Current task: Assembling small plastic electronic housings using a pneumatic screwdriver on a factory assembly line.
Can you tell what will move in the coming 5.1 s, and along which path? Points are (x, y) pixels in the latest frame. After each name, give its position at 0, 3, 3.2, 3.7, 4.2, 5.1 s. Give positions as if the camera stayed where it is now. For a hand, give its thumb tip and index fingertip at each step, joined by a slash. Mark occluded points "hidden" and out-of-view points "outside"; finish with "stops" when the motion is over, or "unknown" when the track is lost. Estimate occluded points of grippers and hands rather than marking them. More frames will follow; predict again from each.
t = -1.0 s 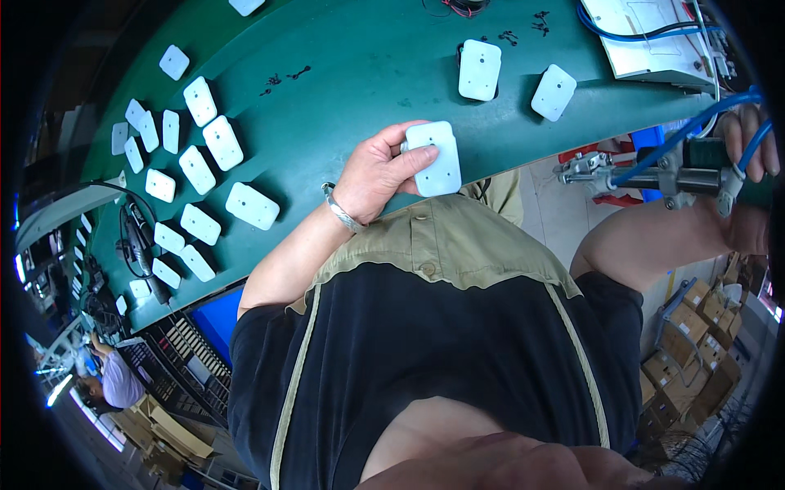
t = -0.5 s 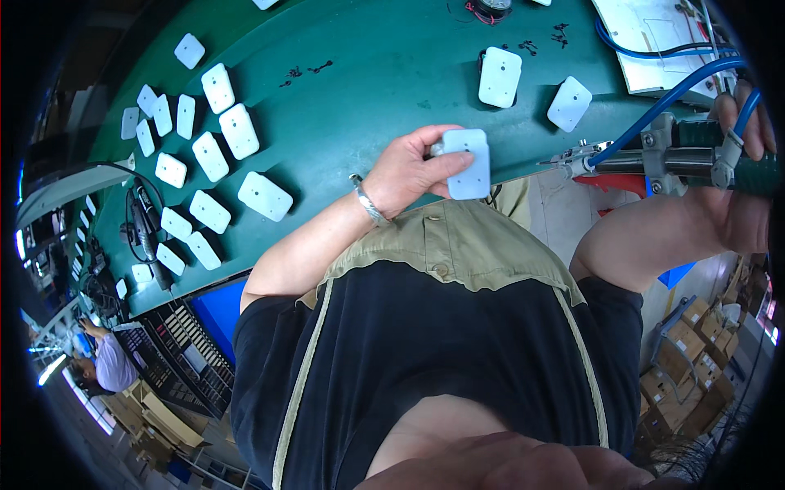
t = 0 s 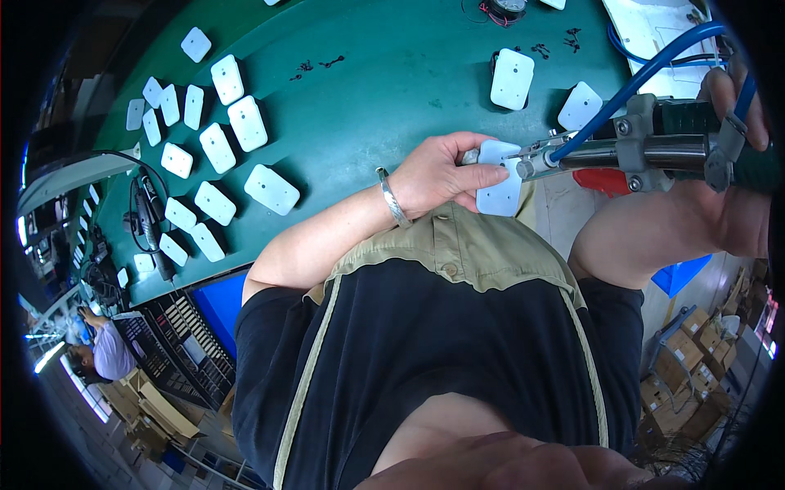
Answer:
green pneumatic screwdriver: (681, 135) (707, 163) (751, 154) hidden hidden hidden
black housing with white cover: (498, 178) (455, 127) (431, 105) (417, 103) (403, 101) (403, 101)
left hand: (509, 174)/(513, 155) (457, 126)/(457, 100) (433, 112)/(421, 81) unknown

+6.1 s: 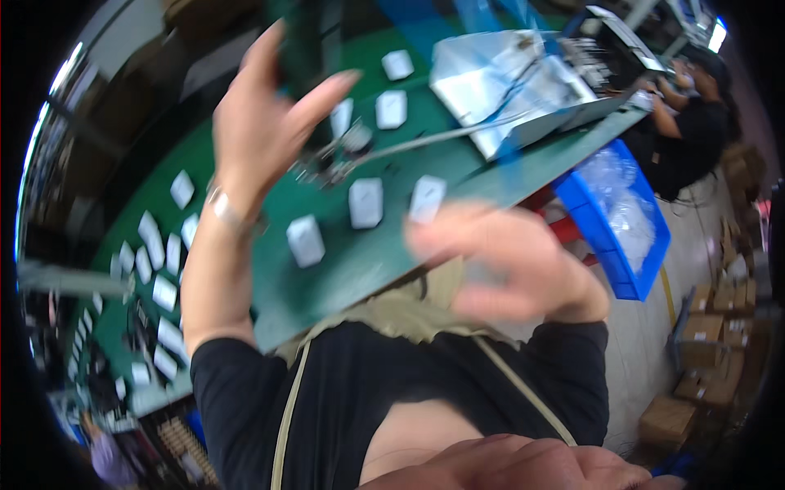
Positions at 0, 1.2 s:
green pneumatic screwdriver: (307, 67) (519, 249)
black housing with white cover: (305, 241) (332, 238)
left hand: (351, 84)/(298, 33) (336, 239)/(322, 216)
right hand: (460, 302)/(438, 242) (617, 194)/(558, 151)

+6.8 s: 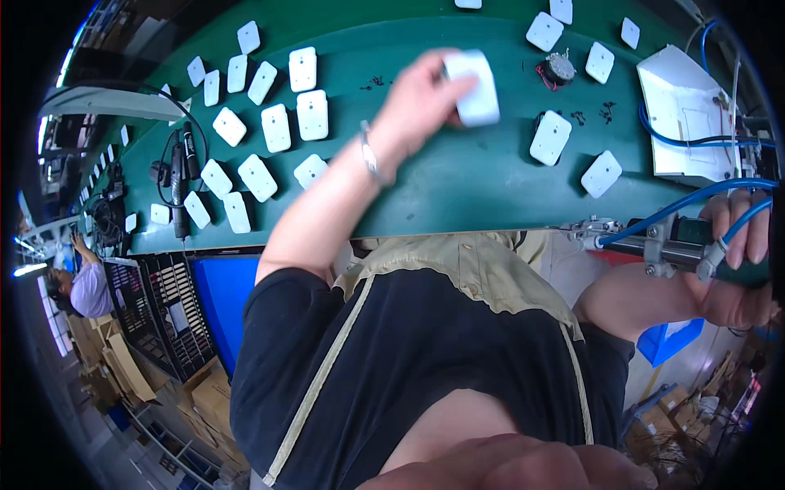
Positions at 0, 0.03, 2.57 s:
black housing with white cover: (471, 88) (458, 56) hidden
left hand: (482, 82)/(476, 65) (465, 55)/(454, 40) (504, 192)/(505, 169)

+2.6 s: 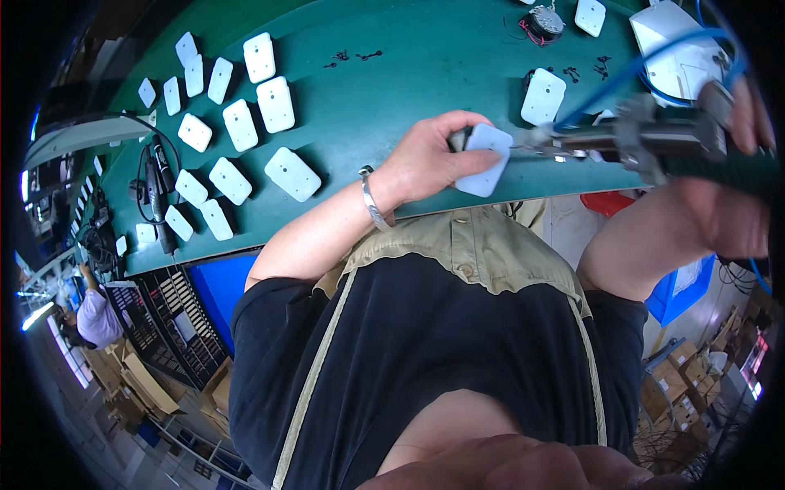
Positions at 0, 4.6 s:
black plastic housing body: (469, 149) (446, 123)
white plastic cover plate: (483, 160) (453, 124)
left hand: (497, 161)/(496, 135) (459, 111)/(461, 87)

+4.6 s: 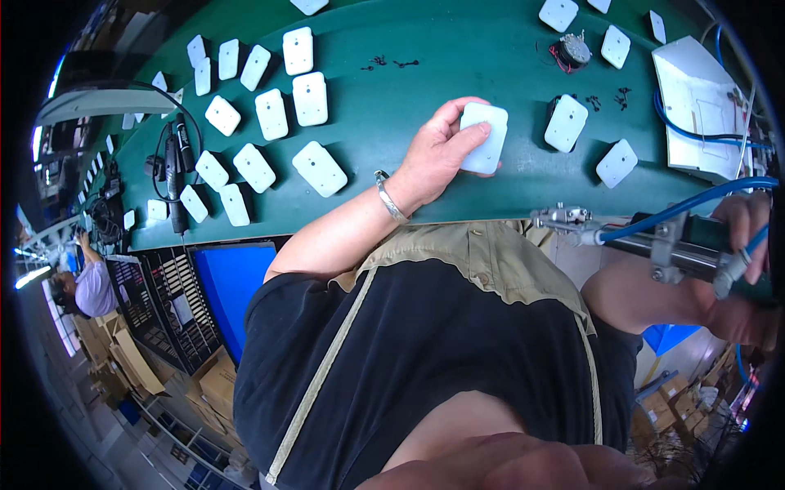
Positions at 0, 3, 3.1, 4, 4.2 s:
green pneumatic screwdriver: (705, 249) hidden (725, 183) hidden hidden
black plastic housing body: (476, 137) (484, 169) (488, 174) (550, 147) (543, 155)
white plastic cover plate: (482, 138) (492, 181) (495, 186) hidden hidden
left hand: (490, 127)/(492, 105) (502, 183)/(505, 152) (503, 188)/(509, 157) (551, 174)/(577, 144) (543, 191)/(575, 160)

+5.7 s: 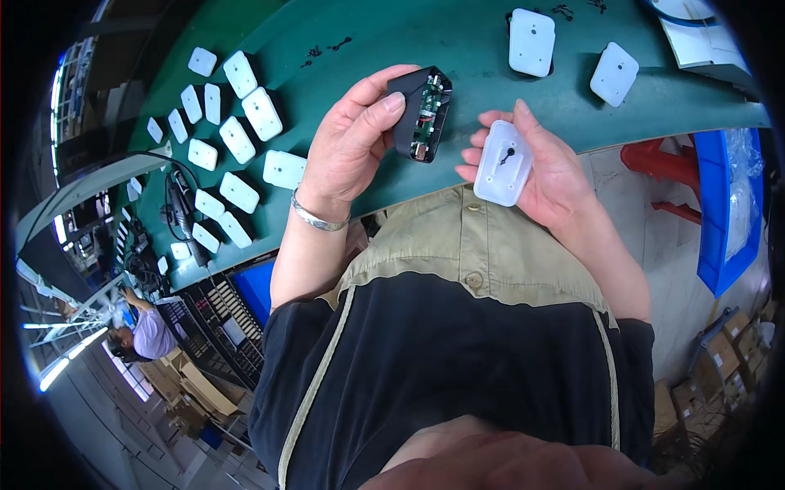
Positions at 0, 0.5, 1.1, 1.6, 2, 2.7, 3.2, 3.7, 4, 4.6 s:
black plastic housing body: (420, 113) (436, 134) (440, 138) (440, 139) (436, 137) (472, 140) (489, 141) (490, 141) (493, 136) (487, 127)
white plastic cover plate: (504, 163) (507, 197) (501, 199) (502, 202) (498, 198) (500, 150) hidden hidden hidden hidden
left hand: (401, 94)/(420, 71) (425, 117)/(439, 90) (426, 126)/(443, 95) (426, 127)/(443, 97) (428, 125)/(443, 96) (479, 158)/(472, 109) (495, 159)/(488, 117) (496, 172)/(484, 122) (502, 163)/(490, 110) (494, 155)/(483, 100)
right hand: (525, 107)/(486, 121) (525, 158)/(495, 147) (510, 207)/(492, 152) (510, 205)/(488, 171) (509, 200)/(485, 162) (579, 108)/(494, 111) (584, 115)/(490, 109) (585, 129)/(498, 112) (601, 129)/(509, 108) (589, 108)/(507, 100)

